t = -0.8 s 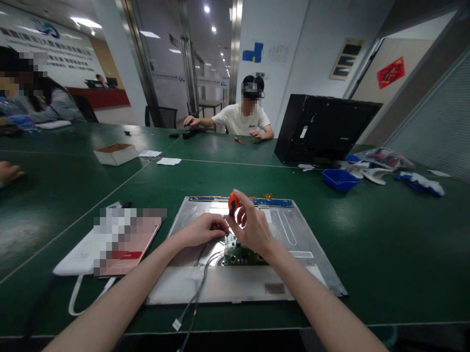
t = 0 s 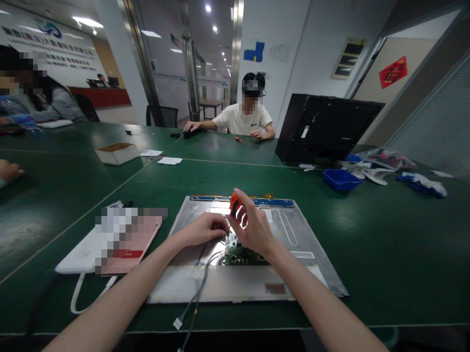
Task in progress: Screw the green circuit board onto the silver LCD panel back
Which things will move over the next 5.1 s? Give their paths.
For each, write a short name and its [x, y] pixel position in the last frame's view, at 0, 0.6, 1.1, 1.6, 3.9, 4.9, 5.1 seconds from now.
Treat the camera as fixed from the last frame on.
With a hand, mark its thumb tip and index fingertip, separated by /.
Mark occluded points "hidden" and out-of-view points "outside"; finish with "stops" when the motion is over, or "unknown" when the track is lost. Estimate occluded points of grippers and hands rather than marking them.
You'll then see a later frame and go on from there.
orange-handled screwdriver: [233, 210] [235, 210] [234, 209] [234, 210] [323, 311] [245, 206] [244, 208]
right hand: [231, 217]/[235, 192] [231, 217]/[237, 191] [233, 217]/[236, 190] [233, 217]/[236, 191] [273, 273]/[266, 274] [238, 210]/[252, 190] [238, 213]/[250, 190]

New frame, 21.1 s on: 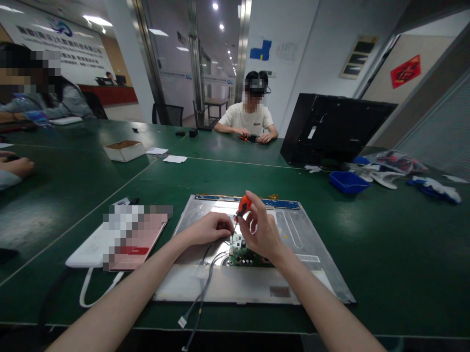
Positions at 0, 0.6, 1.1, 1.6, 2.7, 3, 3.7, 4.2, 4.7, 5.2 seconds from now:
right hand: [242, 220]/[246, 192] [239, 219]/[247, 197] [240, 218]/[246, 198] [228, 208]/[239, 211] [234, 211]/[235, 205] [231, 206]/[237, 205] [237, 210]/[234, 206] [236, 211]/[234, 205] [234, 210]/[238, 206] [231, 213]/[237, 206]

